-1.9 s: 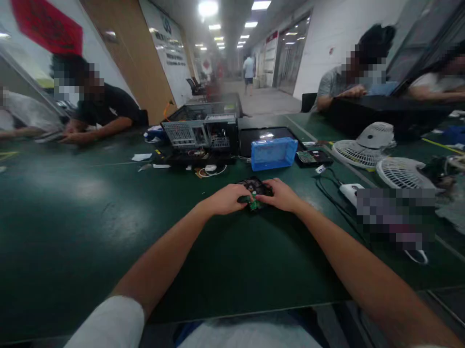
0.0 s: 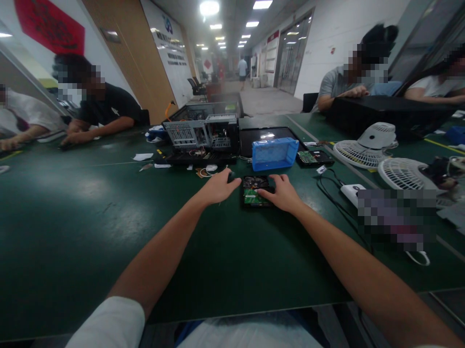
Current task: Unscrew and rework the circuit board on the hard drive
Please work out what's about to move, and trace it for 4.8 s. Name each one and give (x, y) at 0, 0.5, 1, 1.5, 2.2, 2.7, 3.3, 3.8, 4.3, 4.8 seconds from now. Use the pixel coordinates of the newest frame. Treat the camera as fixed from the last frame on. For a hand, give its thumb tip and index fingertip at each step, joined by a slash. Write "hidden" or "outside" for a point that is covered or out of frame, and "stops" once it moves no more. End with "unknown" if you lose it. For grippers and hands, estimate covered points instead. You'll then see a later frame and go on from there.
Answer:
screwdriver with dark green handle: (230, 179) (230, 174) (232, 175) (233, 176) (235, 177) (238, 183) (241, 180) (242, 178) (241, 180) (240, 181)
left hand: (241, 179)/(233, 182) (242, 175)/(234, 168) (243, 177)/(239, 171) (244, 178)/(241, 172) (248, 174)/(251, 169) (247, 171)/(247, 170) (243, 170)/(247, 170) (241, 167)/(248, 171) (242, 169)/(247, 175) (243, 172)/(246, 175)

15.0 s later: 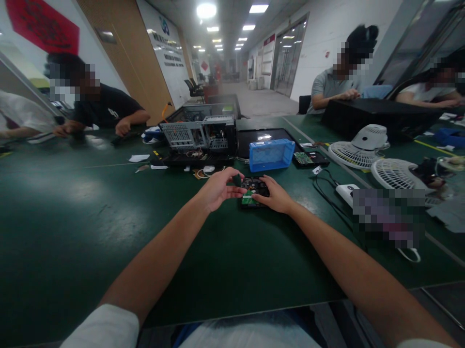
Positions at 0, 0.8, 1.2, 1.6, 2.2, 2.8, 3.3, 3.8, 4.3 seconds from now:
left hand: (240, 171)/(243, 175) (240, 170)/(241, 173) (240, 169)/(241, 172) (250, 179)/(245, 175) (246, 180)/(245, 167) (249, 180)/(250, 168) (251, 181)/(247, 169) (244, 176)/(250, 168) (243, 179)/(248, 168)

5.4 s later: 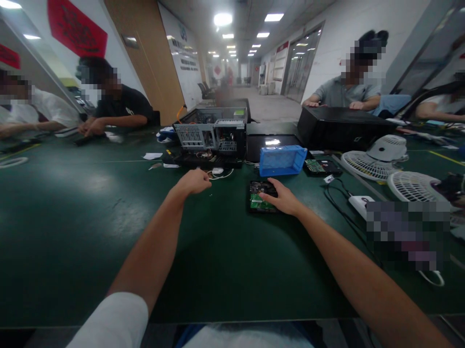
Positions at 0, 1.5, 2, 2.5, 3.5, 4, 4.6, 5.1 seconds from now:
black hard drive with green circuit board: (263, 196) (261, 201) (262, 201) (262, 201) (262, 201) (259, 202) (263, 206) (265, 209)
screwdriver with dark green handle: (208, 178) (230, 185) (245, 197) (241, 193) (241, 198) (238, 199) (243, 203) (241, 181)
left hand: (209, 183)/(208, 185) (234, 190)/(234, 191) (250, 202)/(251, 202) (248, 200)/(249, 200) (248, 202)/(248, 203) (247, 210)/(245, 201) (250, 217)/(252, 198) (246, 185)/(251, 171)
right hand: (262, 193)/(267, 178) (276, 186)/(279, 185) (275, 187)/(278, 185) (275, 187)/(278, 186) (275, 187)/(277, 189) (271, 191)/(269, 180) (270, 194)/(272, 181) (267, 198)/(271, 188)

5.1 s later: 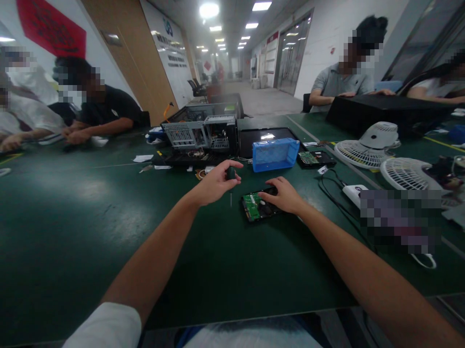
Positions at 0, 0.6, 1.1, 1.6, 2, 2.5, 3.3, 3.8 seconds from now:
screwdriver with dark green handle: (231, 179) (235, 176) (236, 177) (240, 179) (240, 179) (241, 180) (240, 177) (239, 176)
left hand: (237, 182)/(242, 167) (242, 181)/(242, 167) (243, 182)/(243, 167) (246, 177)/(246, 169) (242, 174)/(245, 170) (249, 178)/(246, 173) (253, 181)/(243, 175) (243, 174)/(247, 170)

